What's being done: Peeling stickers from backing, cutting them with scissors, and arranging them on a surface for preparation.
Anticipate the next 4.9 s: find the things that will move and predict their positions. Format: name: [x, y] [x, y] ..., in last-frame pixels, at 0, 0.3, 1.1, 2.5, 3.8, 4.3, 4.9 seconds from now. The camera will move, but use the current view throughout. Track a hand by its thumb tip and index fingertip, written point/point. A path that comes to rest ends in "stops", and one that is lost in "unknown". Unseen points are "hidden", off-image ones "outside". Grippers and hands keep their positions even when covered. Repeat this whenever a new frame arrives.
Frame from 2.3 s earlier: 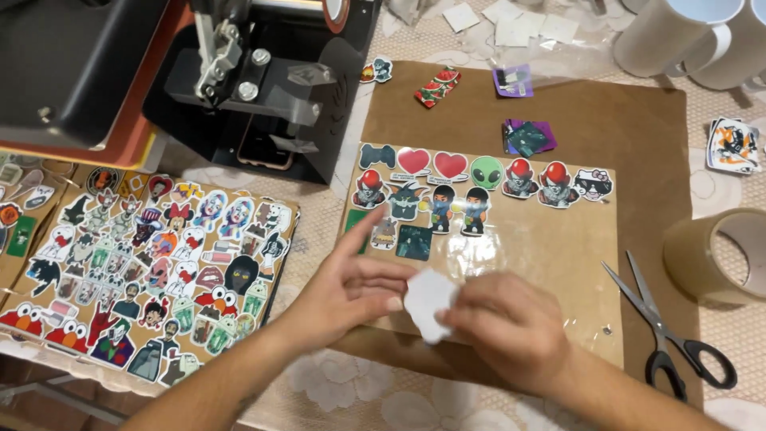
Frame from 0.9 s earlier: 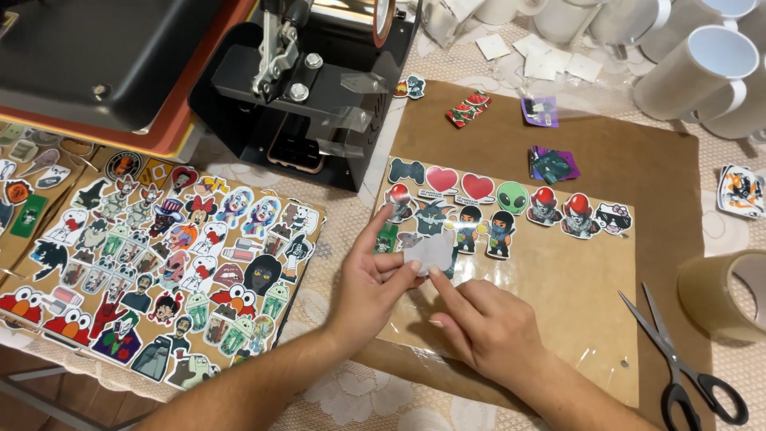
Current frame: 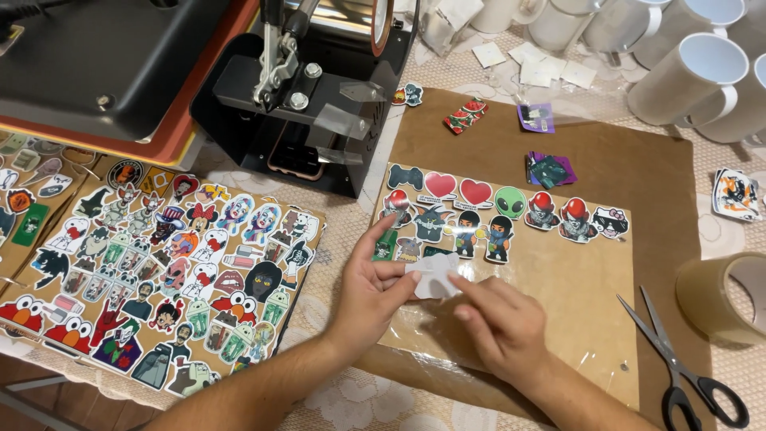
white die-cut sticker with scalloped edge: [433, 275] [451, 285] outside stops
dark teal square sticker: [547, 172] [547, 172] [547, 172] [563, 169] [454, 314] [483, 310] [498, 323]
left hand: [420, 279]/[389, 218] [427, 287]/[403, 222] [438, 294]/[434, 245] [425, 292]/[423, 246] [456, 315]/[445, 262] [481, 311]/[459, 264] [493, 330]/[470, 279]
right hand: [462, 312]/[455, 277] [458, 280]/[459, 264] outside [593, 176]/[596, 169] outside outside [498, 408]/[519, 352]

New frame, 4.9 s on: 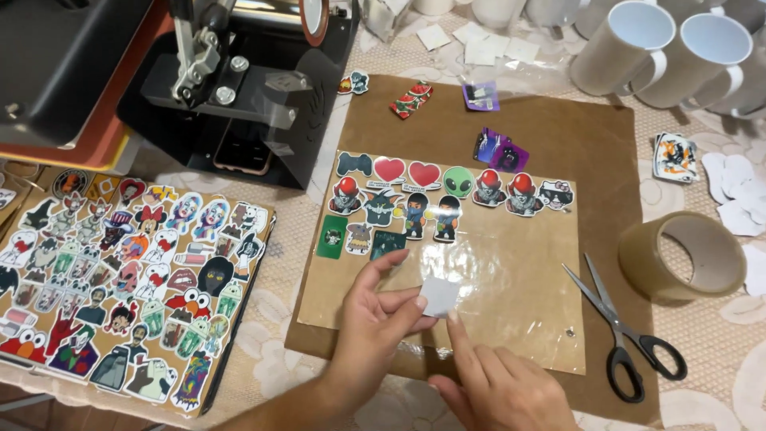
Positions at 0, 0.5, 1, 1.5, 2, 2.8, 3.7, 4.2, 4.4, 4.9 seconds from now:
dark teal square sticker: [439, 297] [439, 326] [440, 324] [446, 320] [468, 309] [479, 221] stops
left hand: [426, 303]/[408, 256] [425, 318]/[416, 258] [431, 321]/[418, 261] [428, 302]/[427, 274] [449, 337]/[427, 267] [443, 351]/[454, 292] [446, 348]/[454, 295] [433, 317]/[441, 289] [428, 310]/[435, 290] [423, 306]/[432, 290]
right hand: [435, 377]/[453, 322] [443, 370]/[445, 333] [448, 365]/[445, 325] [471, 324]/[467, 319] [488, 304]/[487, 294] [493, 213]/[509, 195] [488, 238]/[475, 220] [695, 243]/[694, 233] outside [503, 161]/[512, 132]

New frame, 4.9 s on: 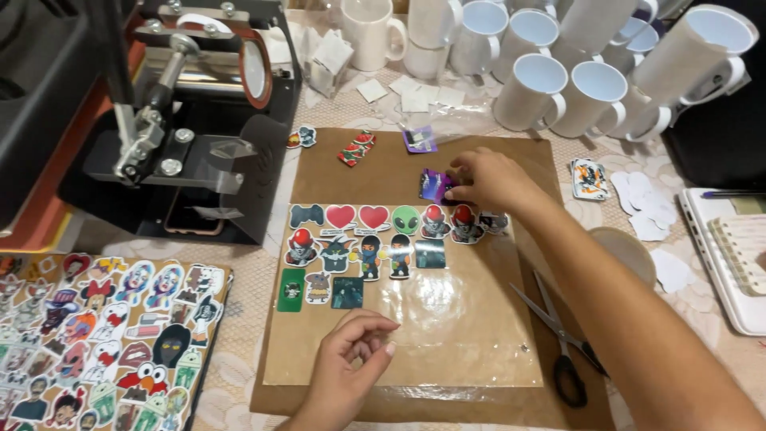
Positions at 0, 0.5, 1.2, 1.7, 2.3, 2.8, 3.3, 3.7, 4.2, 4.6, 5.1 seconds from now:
bunch of white-backed die-cut stickers: [644, 204] [644, 204] [644, 204] [644, 204] [644, 204] [649, 196] [647, 198] [639, 196] [630, 199] [685, 160] [485, 303]
left hand: [392, 345]/[398, 327] [397, 365]/[408, 330] [414, 377]/[415, 363] [403, 362]/[405, 349] [402, 353]/[398, 334] [403, 357]/[400, 338] [403, 355]/[401, 341] [406, 360]/[406, 346] [410, 362]/[409, 349] [410, 362]/[409, 345] [447, 418]/[446, 375]
right hand: [450, 197]/[455, 169] [413, 348]/[407, 329] [433, 378]/[433, 373] [617, 335]/[617, 322] [684, 211]/[669, 199] [683, 197]/[677, 201] [695, 225]/[653, 176] [658, 215]/[650, 202] [643, 208]/[649, 199] [687, 179]/[690, 168] [524, 324]/[510, 303]

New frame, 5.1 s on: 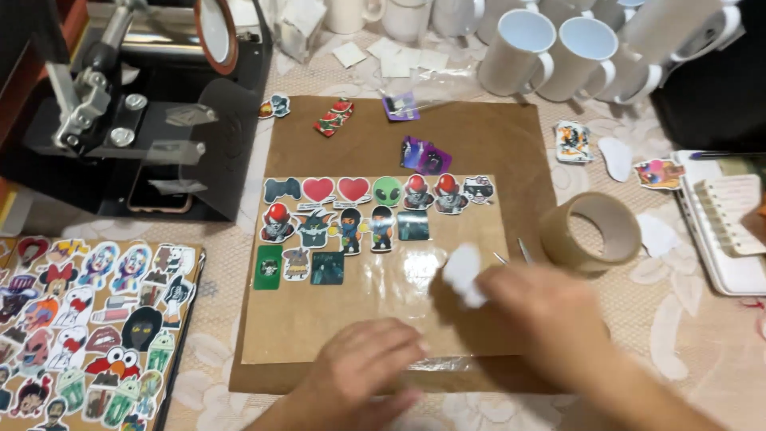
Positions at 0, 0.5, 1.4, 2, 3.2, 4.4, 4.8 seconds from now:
bunch of white-backed die-cut stickers: [464, 274] [431, 298] [438, 301] [433, 304] [429, 302] [426, 309] [426, 309]
left hand: [424, 391]/[422, 348] [433, 423]/[433, 342] outside/[442, 341] [375, 371]/[417, 314] [332, 362]/[413, 313] [417, 382]/[413, 344] [356, 314]/[354, 282]
right hand: [504, 294]/[490, 274] [448, 300]/[448, 291] [492, 257]/[495, 253] [443, 324]/[455, 307] [435, 326]/[438, 324] [441, 198]/[444, 192] [430, 152]/[433, 158]

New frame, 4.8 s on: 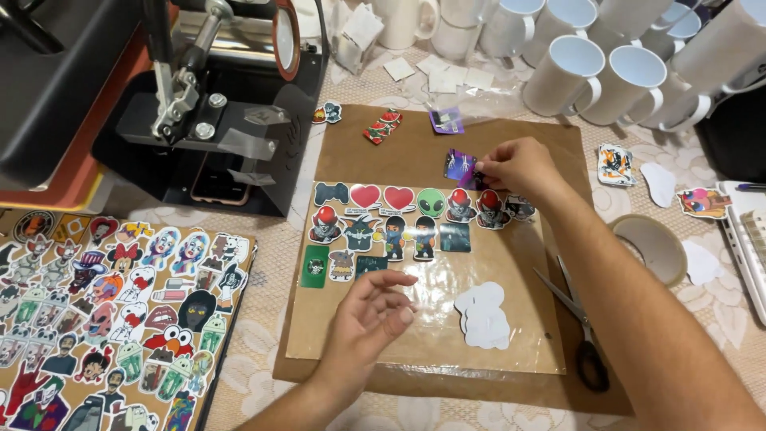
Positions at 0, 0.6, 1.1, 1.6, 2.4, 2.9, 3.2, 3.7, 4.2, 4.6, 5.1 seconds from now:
purple square sticker with black figure: [480, 175] [452, 322] [463, 320] [462, 323] [458, 316] [494, 262] [492, 246] stops
left hand: [411, 310]/[406, 281] [337, 316]/[445, 315] [372, 365]/[453, 315] [368, 362]/[448, 318] [353, 318]/[447, 305] [366, 284]/[424, 277] [373, 280]/[420, 279] [375, 281]/[418, 279] [406, 305]/[419, 284] [446, 351]/[447, 325] [478, 418]/[478, 339]
right hand: [478, 164]/[479, 170] [484, 360]/[483, 347] [491, 326]/[489, 319] [476, 333]/[480, 324] [493, 326]/[485, 311] [512, 257]/[514, 226] [505, 233]/[507, 213] [500, 235]/[506, 209] [502, 257]/[490, 249] [506, 307]/[499, 296] [489, 326]/[487, 326]

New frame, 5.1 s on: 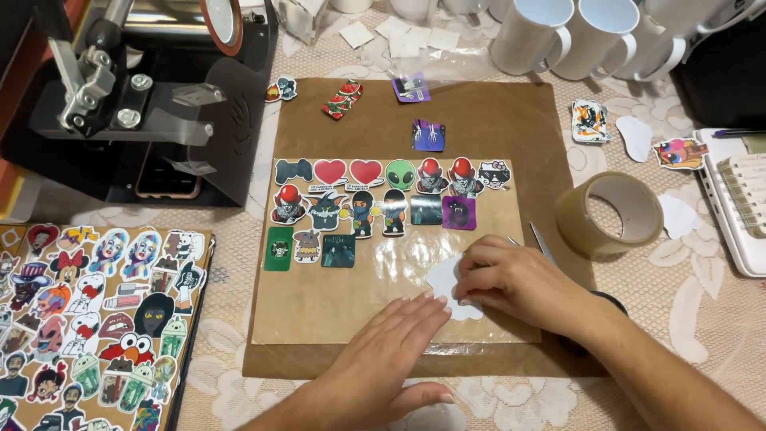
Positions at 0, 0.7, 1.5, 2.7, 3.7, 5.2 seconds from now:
blue-violet square sticker with skeletons: [429, 135] [429, 135] [429, 135] [429, 135] [434, 144] [428, 296]
bunch of white-backed die-cut stickers: [454, 287] [457, 284] [462, 282] [636, 135] [622, 135] [622, 135]
left hand: [452, 395]/[450, 315] [457, 408]/[451, 317] [454, 415]/[453, 317] [442, 376]/[443, 326] [417, 346]/[419, 314] [334, 334]/[416, 283]
right hand: [461, 300]/[459, 300] [469, 297]/[451, 284] [480, 248]/[470, 240] [676, 97]/[672, 97] [429, 95]/[428, 106] [438, 294]/[443, 268]

